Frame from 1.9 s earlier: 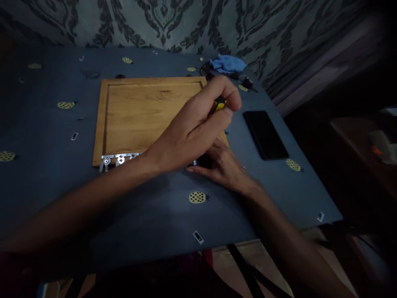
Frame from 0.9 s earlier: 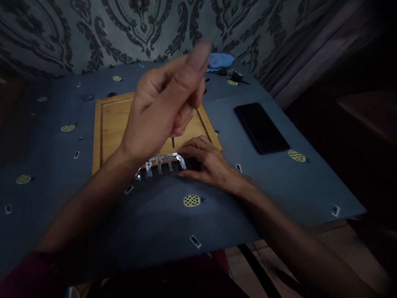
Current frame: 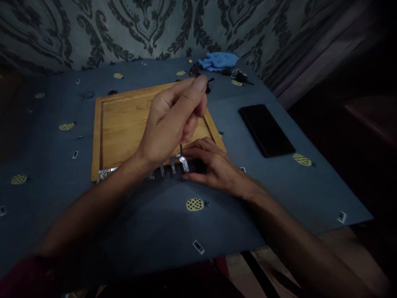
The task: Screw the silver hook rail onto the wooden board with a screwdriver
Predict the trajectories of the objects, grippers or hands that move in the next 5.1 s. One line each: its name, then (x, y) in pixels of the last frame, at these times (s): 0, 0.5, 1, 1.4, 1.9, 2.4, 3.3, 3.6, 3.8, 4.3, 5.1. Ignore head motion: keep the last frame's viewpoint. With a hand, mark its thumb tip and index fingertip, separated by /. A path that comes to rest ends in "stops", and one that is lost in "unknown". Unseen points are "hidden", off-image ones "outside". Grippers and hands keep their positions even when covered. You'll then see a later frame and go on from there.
yellow and black screwdriver: (181, 147) (183, 130) (185, 113) (185, 111) (185, 110) (184, 110) hidden hidden hidden hidden hidden
left hand: (221, 75)/(198, 114) (225, 95)/(219, 93) (244, 76)/(218, 105) (241, 83)/(220, 99) (229, 85)/(217, 99) (227, 90)/(218, 100) (236, 77)/(224, 106) (278, 74)/(240, 116) (268, 81)/(235, 119) (227, 68)/(219, 108) (239, 94)/(239, 112)

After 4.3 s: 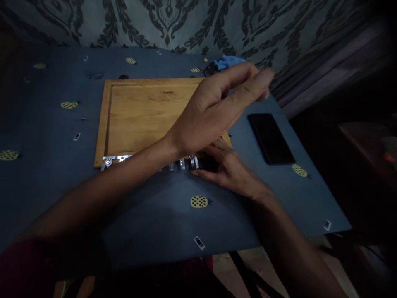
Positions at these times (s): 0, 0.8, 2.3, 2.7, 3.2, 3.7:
yellow and black screwdriver: hidden hidden (195, 132) (195, 141) (196, 137) hidden
left hand: (277, 63)/(257, 105) (284, 93)/(277, 112) (253, 48)/(285, 58) (258, 65)/(278, 78) (235, 69)/(258, 72) (242, 83)/(257, 88)
right hand: (189, 170)/(187, 153) (190, 171)/(187, 153) (199, 160)/(194, 144) (207, 150)/(201, 144) (197, 174)/(188, 148) (192, 172)/(188, 151)

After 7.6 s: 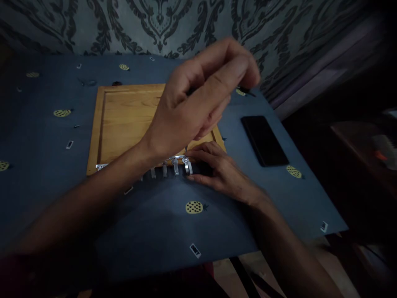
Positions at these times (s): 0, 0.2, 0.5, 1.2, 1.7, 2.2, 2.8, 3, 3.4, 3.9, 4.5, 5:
yellow and black screwdriver: (187, 147) (200, 107) (201, 110) (207, 120) (208, 114) (221, 130) (197, 113) (198, 109) (195, 112) (202, 115) (210, 112) (212, 113)
left hand: (257, 56)/(251, 97) (263, 65)/(252, 105) (273, 82)/(246, 111) (275, 113)/(257, 132) (263, 103)/(242, 116) (275, 124)/(256, 142) (273, 72)/(227, 114) (290, 47)/(230, 108) (282, 57)/(229, 110) (262, 95)/(243, 114) (278, 76)/(239, 106) (299, 76)/(250, 115)

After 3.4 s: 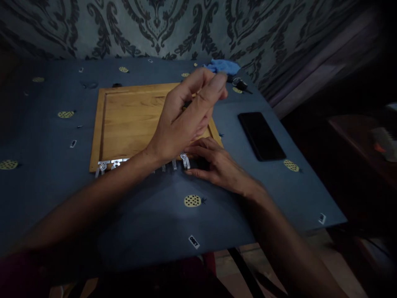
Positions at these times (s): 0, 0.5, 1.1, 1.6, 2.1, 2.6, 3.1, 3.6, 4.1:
yellow and black screwdriver: (187, 106) (194, 109) (201, 106) (203, 107) (205, 108) (208, 110) (201, 108) (189, 150) (181, 174)
left hand: (254, 53)/(218, 103) (244, 88)/(231, 106) (257, 70)/(227, 99) (273, 69)/(237, 108) (259, 76)/(239, 109) (266, 84)/(236, 122) (250, 89)/(237, 111) (217, 182)/(224, 193) (209, 216)/(207, 222)
right hand: (183, 172)/(180, 154) (183, 172)/(179, 155) (183, 173)/(180, 157) (183, 172)/(182, 158) (181, 171)/(180, 156) (181, 172)/(180, 155) (181, 172)/(179, 155) (182, 164)/(180, 157) (182, 171)/(178, 152)

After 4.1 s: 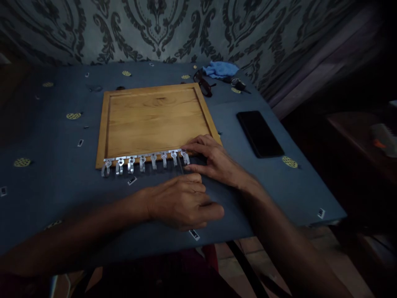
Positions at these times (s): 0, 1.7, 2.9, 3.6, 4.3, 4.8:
yellow and black screwdriver: (182, 170) hidden (167, 129) stops
small silver hook: (95, 89) (95, 89) hidden (81, 84) (133, 109) (155, 138)
right hand: (182, 167)/(178, 149) (172, 155)/(156, 147) (183, 130)/(179, 133) (181, 130)/(177, 134) (169, 137)/(163, 129) (163, 140)/(157, 137)

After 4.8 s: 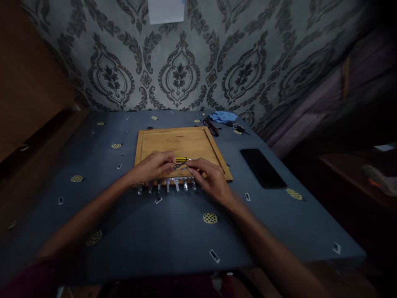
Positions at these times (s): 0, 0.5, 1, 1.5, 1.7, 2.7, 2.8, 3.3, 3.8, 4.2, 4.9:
small silver hook: (181, 166) (195, 183) (224, 185) (223, 183) (222, 180) (219, 176) (219, 176) (217, 176) (217, 174) stops
left hand: (173, 165)/(172, 168) (184, 178)/(182, 182) (197, 180)/(199, 179) (206, 191)/(203, 180) (207, 190)/(203, 180) (208, 187)/(204, 180) (209, 188)/(204, 180) (210, 191)/(204, 180) stops
right hand: (189, 169)/(183, 166) (193, 192)/(192, 194) (216, 190)/(217, 198) (212, 183)/(216, 193) (211, 182)/(214, 191) (213, 183)/(212, 190) (216, 183)/(212, 186) (218, 189)/(207, 181) stops

